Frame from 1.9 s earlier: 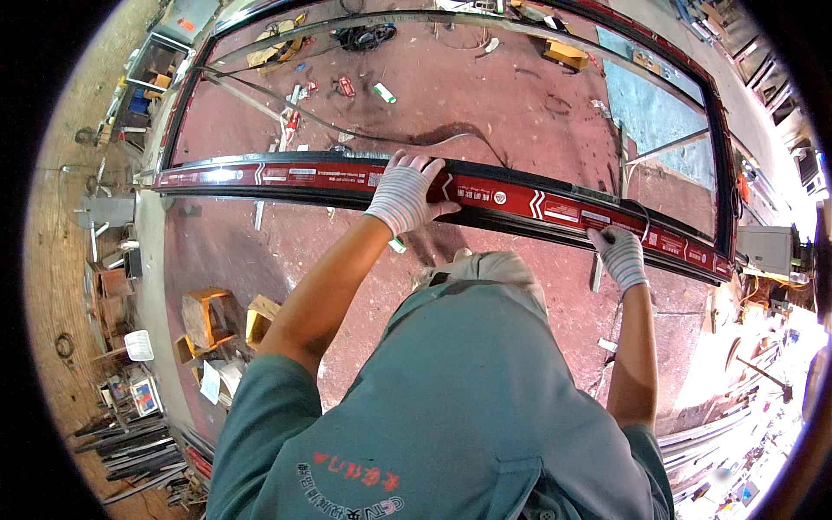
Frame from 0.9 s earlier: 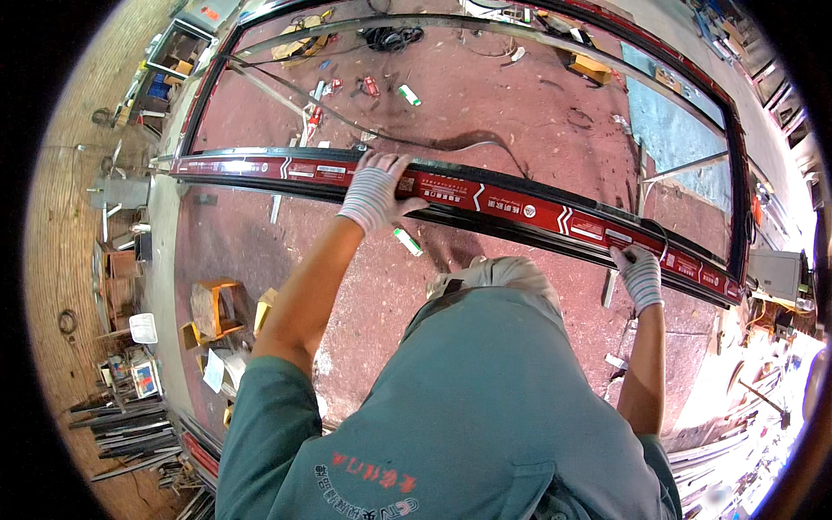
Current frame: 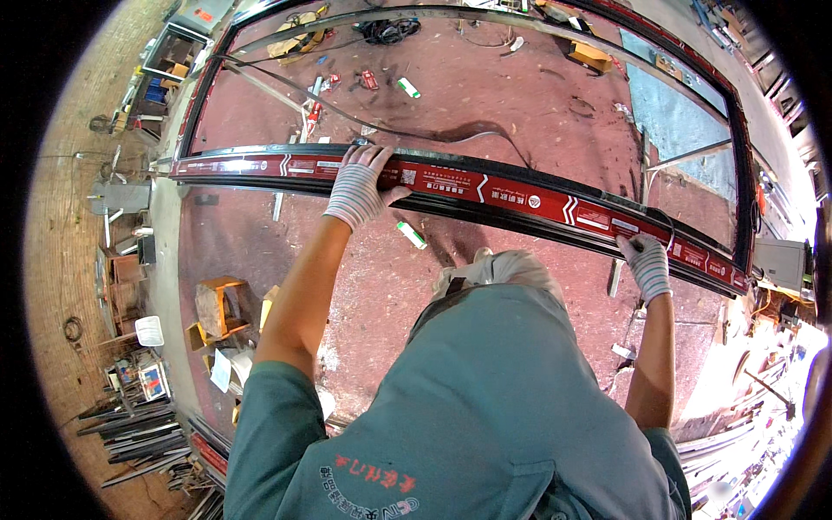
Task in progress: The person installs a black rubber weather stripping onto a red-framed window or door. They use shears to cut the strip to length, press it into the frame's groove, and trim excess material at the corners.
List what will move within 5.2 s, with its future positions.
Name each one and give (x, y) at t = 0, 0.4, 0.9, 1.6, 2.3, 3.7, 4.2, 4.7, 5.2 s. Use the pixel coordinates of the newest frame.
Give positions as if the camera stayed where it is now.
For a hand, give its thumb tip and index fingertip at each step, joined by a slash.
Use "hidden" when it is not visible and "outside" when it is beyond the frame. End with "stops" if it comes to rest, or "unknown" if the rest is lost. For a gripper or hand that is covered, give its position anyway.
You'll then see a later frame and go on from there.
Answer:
left hand: (403, 191)/(393, 145) (457, 202)/(448, 154) (395, 188)/(385, 146) (481, 209)/(484, 162) (457, 205)/(457, 156) (571, 234)/(571, 183) (576, 232)/(574, 185) (568, 237)/(571, 182) (598, 242)/(594, 191)

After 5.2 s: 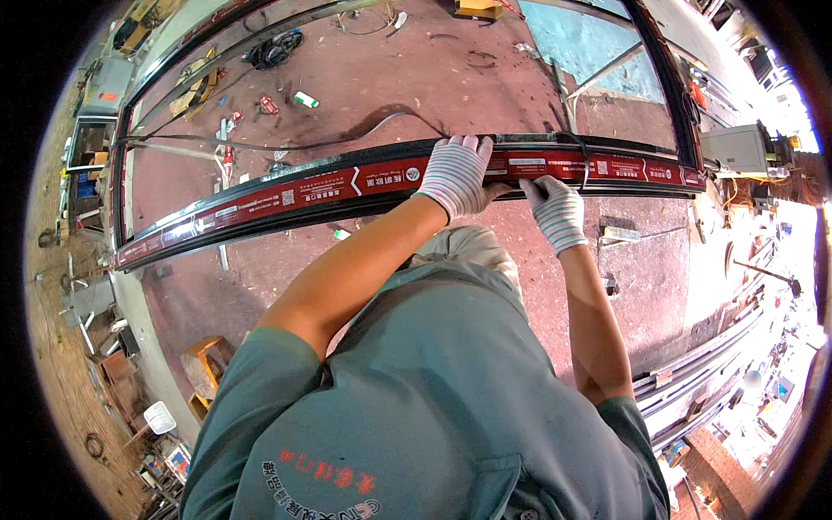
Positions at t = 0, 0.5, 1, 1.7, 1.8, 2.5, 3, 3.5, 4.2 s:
black rubber weather strip: (584, 155) (591, 158) (616, 157) (617, 157) (617, 158) (618, 162) (617, 160) (619, 160) (615, 151)
left hand: (505, 188)/(484, 138) (505, 183)/(485, 140) (507, 186)/(489, 137) (540, 186)/(525, 139) (541, 184)/(526, 140) (546, 183)/(528, 139) (538, 185)/(520, 138) (533, 185)/(516, 138) (508, 188)/(490, 138)
right hand: (524, 182)/(535, 188) (539, 190)/(556, 194) (569, 189)/(586, 195) (570, 184)/(584, 190) stops

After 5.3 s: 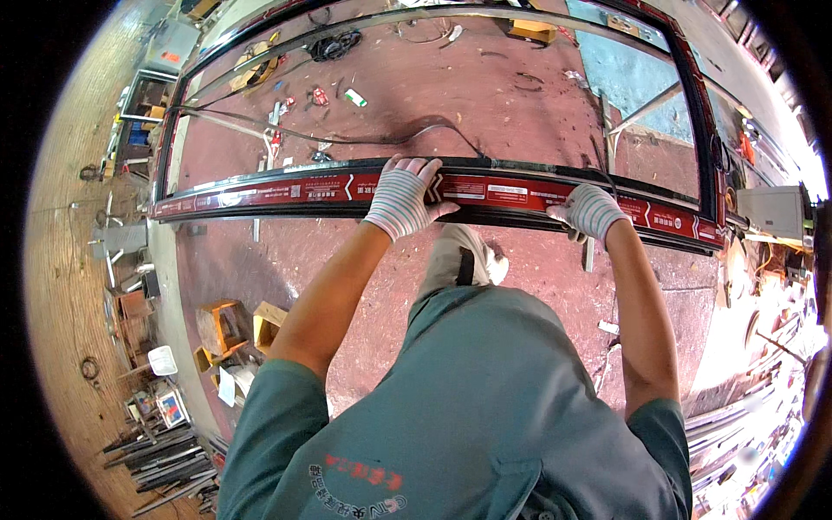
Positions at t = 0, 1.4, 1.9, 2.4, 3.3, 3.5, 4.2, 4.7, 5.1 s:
black rubber weather strip: (608, 181) (604, 180) (607, 180) (606, 179) (607, 176) (605, 177) (603, 178) (600, 180) (575, 197)
left hand: (455, 206)/(439, 160) (431, 204)/(418, 159) (456, 206)/(443, 157) (432, 201)/(424, 157) (407, 202)/(394, 160) (407, 203)/(393, 160) (352, 202)/(330, 160) (460, 216)/(450, 166) (569, 231)/(565, 207)
right hand: (548, 208)/(569, 229) (547, 206)/(567, 221) (548, 204)/(567, 222) (547, 205)/(567, 224) (548, 205)/(567, 221) (546, 205)/(567, 222) (549, 208)/(569, 223) (553, 216)/(575, 219) (573, 223)/(580, 228)

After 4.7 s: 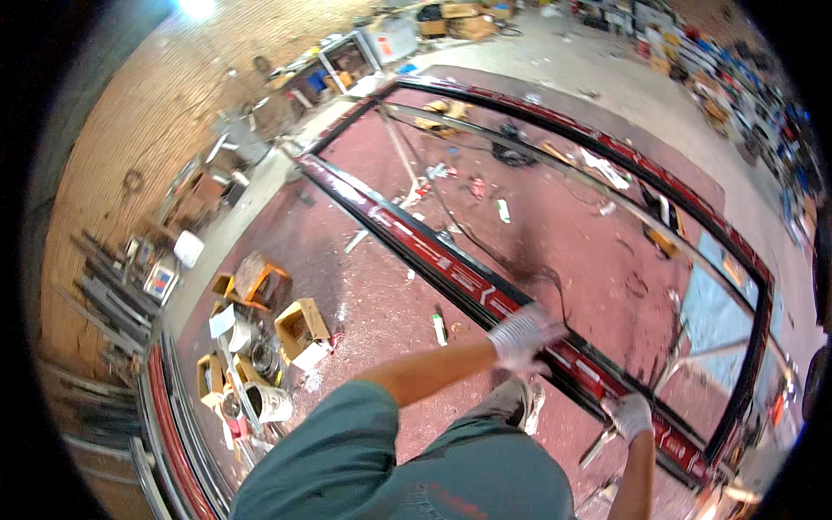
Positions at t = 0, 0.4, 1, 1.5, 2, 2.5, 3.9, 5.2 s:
black rubber weather strip: (647, 396) (623, 401) (680, 418) (771, 423) hidden (707, 511) (718, 494) (762, 456)
left hand: (544, 369)/(562, 331) (604, 423)/(612, 405) (602, 413)/(605, 402) (593, 402)/(597, 392) (598, 408)/(607, 401) (665, 482)/(690, 466) (701, 401)/(701, 398) unknown
right hand: (599, 406)/(612, 416) (609, 419)/(611, 425) (690, 428)/(694, 423) unknown

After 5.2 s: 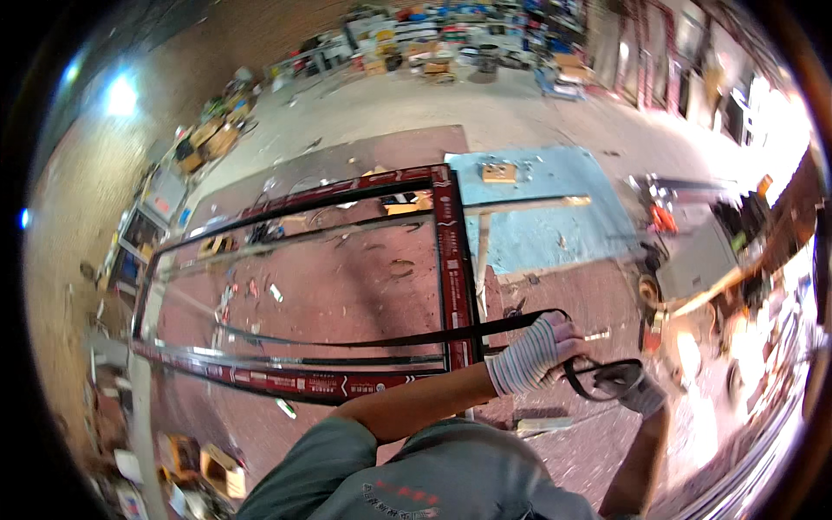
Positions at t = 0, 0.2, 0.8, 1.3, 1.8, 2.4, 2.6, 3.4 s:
black rubber weather strip: (533, 317) (523, 309) (436, 340) (374, 156) (472, 116) (436, 233) (463, 242) (468, 266)
left hand: (573, 364)/(590, 352) (592, 381)/(597, 373) (579, 385)/(598, 372) (422, 316)/(368, 282) (458, 363)/(466, 347) (462, 371)/(470, 356) (465, 365)/(474, 359) (481, 343)/(485, 330)
right hand: (599, 386)/(599, 380) (654, 332)/(648, 329) (431, 383)/(430, 360) (300, 55)/(308, 62) (550, 97)/(552, 102) (521, 242)/(519, 231) (526, 290)/(525, 275) (551, 477)/(552, 475)

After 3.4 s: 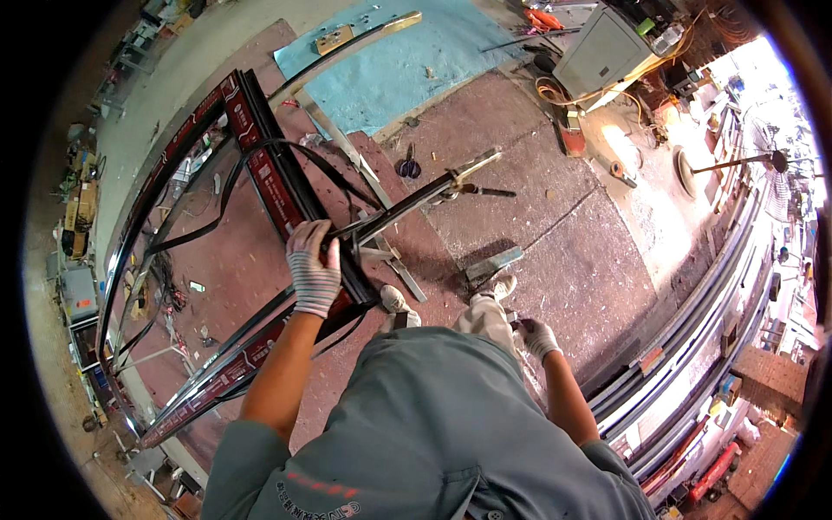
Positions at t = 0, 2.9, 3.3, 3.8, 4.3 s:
black rubber weather strip: (306, 153) (280, 232) stops
black-handled shears: (408, 164) (423, 147) (462, 100) (574, 82) (581, 288)
left hand: (331, 240)/(326, 223) (408, 190)/(391, 217) (394, 197)/(386, 194) (541, 141)/(519, 132) (587, 299)/(577, 274)
right hand: (517, 328)/(519, 325) (450, 162)/(444, 158) (489, 127)/(496, 128) (590, 74)/(578, 99) (619, 289)/(607, 294)

